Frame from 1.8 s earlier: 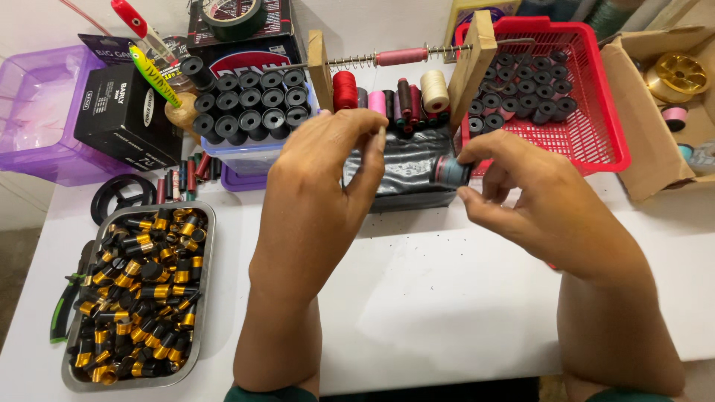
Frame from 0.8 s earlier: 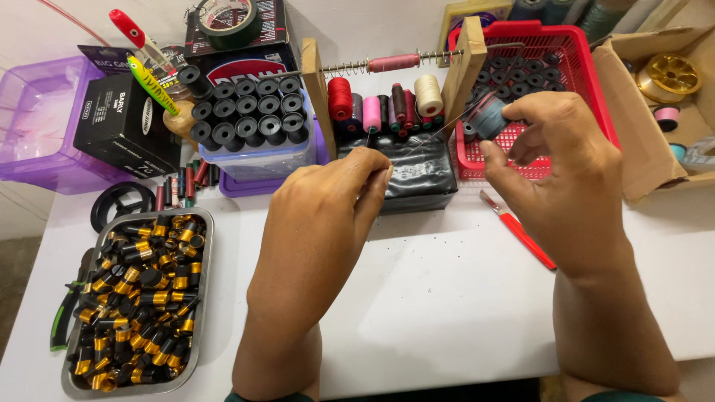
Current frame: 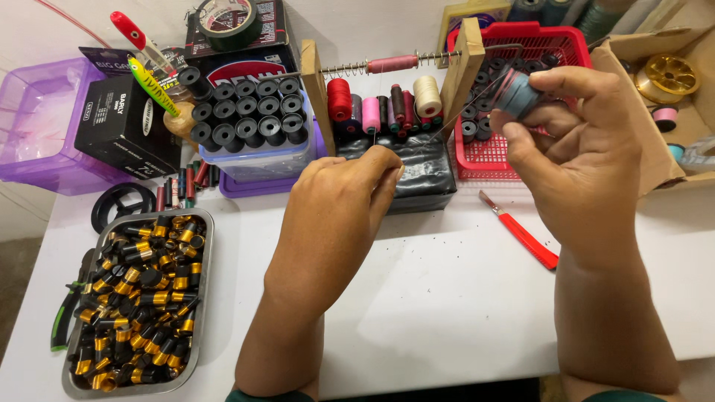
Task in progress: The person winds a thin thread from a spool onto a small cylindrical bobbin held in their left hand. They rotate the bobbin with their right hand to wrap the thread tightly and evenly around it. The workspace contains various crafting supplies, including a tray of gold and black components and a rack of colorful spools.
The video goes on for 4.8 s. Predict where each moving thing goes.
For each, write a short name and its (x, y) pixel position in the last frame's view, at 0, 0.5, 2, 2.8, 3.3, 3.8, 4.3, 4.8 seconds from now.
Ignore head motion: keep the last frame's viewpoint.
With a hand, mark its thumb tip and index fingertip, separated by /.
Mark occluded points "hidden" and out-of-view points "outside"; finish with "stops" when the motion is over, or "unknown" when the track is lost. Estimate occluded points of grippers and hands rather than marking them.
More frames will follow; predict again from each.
black bobbin with blue and pink thread: (515, 93) (519, 88) (500, 92) (497, 101) (474, 134) (427, 221) (456, 141) (499, 106)
left hand: (397, 172)/(387, 180) (396, 173)/(388, 181) (403, 169)/(396, 173) (400, 167)/(392, 172) (392, 159)/(386, 166) (358, 117)/(362, 120) (352, 141)/(359, 139) (374, 169)/(377, 172)
right hand: (510, 124)/(542, 86) (514, 116)/(541, 82) (497, 106)/(522, 85) (510, 113)/(516, 92) (501, 141)/(488, 122) (450, 234)/(433, 208) (455, 168)/(471, 133) (492, 132)/(525, 104)

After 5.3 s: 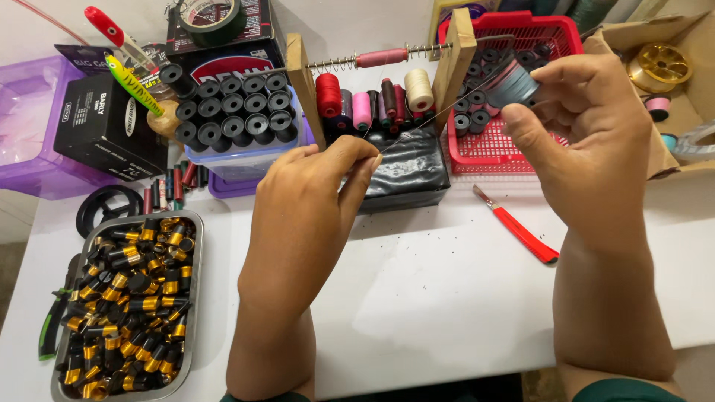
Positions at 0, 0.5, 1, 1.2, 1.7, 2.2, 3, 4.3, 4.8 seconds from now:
black bobbin with blue and pink thread: (511, 87) (494, 105) (472, 132) (459, 155) (413, 201) (439, 140) (484, 102) (445, 172) (424, 227)
left hand: (373, 163)/(368, 169) (379, 157)/(373, 163) (378, 154)/(376, 159) (378, 154)/(374, 157) (358, 139)/(359, 146) (371, 165)/(368, 171) (373, 166)/(368, 174) (385, 154)/(381, 158) (354, 124)/(355, 114)
right hand: (507, 106)/(540, 82) (524, 113)/(512, 102) (506, 137)/(480, 131) (493, 159)/(470, 146) (426, 223)/(425, 195) (440, 166)/(455, 136) (485, 122)/(512, 99) (477, 174)/(455, 166) (442, 248)/(438, 222)

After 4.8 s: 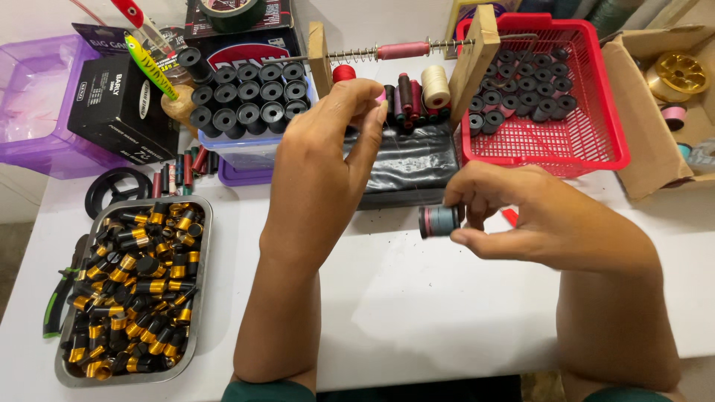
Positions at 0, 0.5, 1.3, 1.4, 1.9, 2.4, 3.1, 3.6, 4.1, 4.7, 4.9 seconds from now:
black bobbin with blue and pink thread: (440, 221) (477, 124) (521, 100) (521, 101) (499, 122) (485, 159) (439, 210) (473, 139) (499, 111) (533, 97) (530, 104)
left hand: (381, 110)/(383, 101) (384, 162)/(386, 167) (395, 155)/(392, 160) (396, 153)/(393, 159) (403, 148)/(399, 156) (405, 143)/(402, 147) (388, 109)/(395, 110) (387, 134)/(399, 128) (392, 159)/(391, 168) (405, 154)/(403, 162) (408, 153)/(406, 163)
right hand: (457, 243)/(454, 216) (471, 150)/(497, 124) (525, 119)/(551, 100) (533, 116)/(554, 97) (528, 130)/(514, 123) (523, 165)/(493, 151) (453, 231)/(454, 208) (475, 170)/(495, 138) (496, 136)/(524, 110) (541, 117)/(566, 94) (552, 118)/(565, 97)

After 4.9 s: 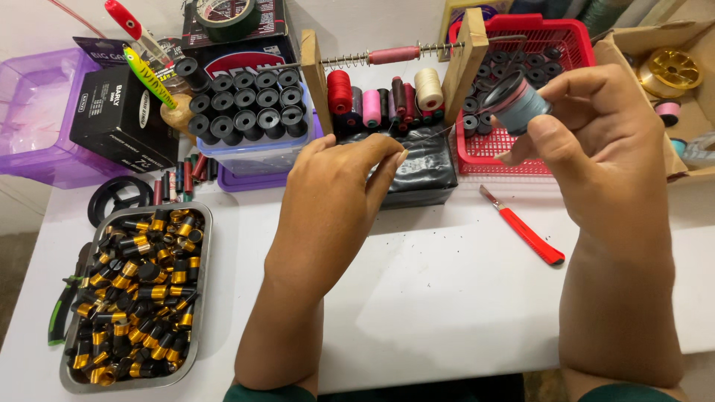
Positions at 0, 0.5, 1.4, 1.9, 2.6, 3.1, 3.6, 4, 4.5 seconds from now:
black bobbin with blue and pink thread: (516, 105) (481, 141) (443, 169) (473, 123) (503, 105) (497, 108) (504, 101) (504, 100) (490, 118)
left hand: (398, 156)/(397, 165) (405, 151)/(402, 156) (371, 125)/(379, 121) (384, 152)/(387, 155) (389, 162)/(384, 166) (402, 157)/(399, 162) (406, 153)/(401, 159) stops
right hand: (537, 118)/(549, 97) (513, 150)/(497, 133) (453, 194)/(457, 168) (473, 147)/(492, 123) (504, 128)/(534, 102) (516, 124)/(528, 98) (507, 135)/(536, 85) (515, 122)/(525, 94) (518, 131)/(504, 116)

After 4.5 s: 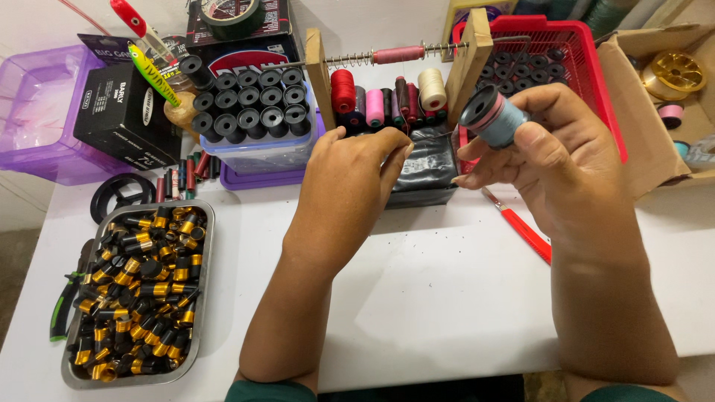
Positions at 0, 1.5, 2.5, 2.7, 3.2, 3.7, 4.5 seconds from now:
black bobbin with blue and pink thread: (494, 117) (486, 118) (520, 103) (504, 118) (473, 149) (434, 232) (493, 110)
left hand: (408, 148)/(403, 155) (386, 159)/(387, 153) (407, 153)/(401, 161) (406, 151)/(403, 155) (404, 146)/(402, 150) (360, 112)/(368, 117) (371, 152)/(377, 149)
right hand: (522, 131)/(508, 116) (483, 144)/(507, 112) (542, 114)/(539, 102) (531, 129)/(517, 117) (504, 157)/(479, 141) (456, 252)/(447, 222) (492, 137)/(515, 107)

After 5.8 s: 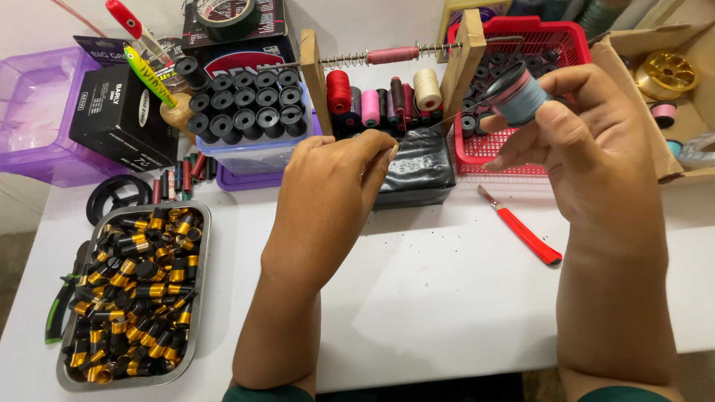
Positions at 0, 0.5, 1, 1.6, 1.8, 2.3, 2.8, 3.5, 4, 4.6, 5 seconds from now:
black bobbin with blue and pink thread: (516, 96) (494, 116) (465, 158) (432, 232) (433, 217) (456, 147) (479, 118) (515, 94) (503, 102) (480, 130) (473, 143)
left hand: (392, 151)/(388, 160) (396, 145)/(393, 155) (394, 141)/(391, 149) (367, 128)/(372, 132) (365, 125)/(366, 130) (366, 162)/(368, 164) (374, 167)/(375, 168) (391, 161)/(387, 174) (393, 158)/(389, 171) (390, 152)/(390, 166) (391, 149)/(391, 165)
right hand: (546, 108)/(534, 97) (530, 123)/(497, 119) (497, 162)/(465, 154) (457, 247)/(441, 219) (452, 238)/(442, 210) (466, 178)/(470, 144) (480, 147)/(497, 117) (510, 117)/(545, 95) (519, 118)/(528, 99) (514, 138)/(489, 130) (503, 150)/(481, 139)

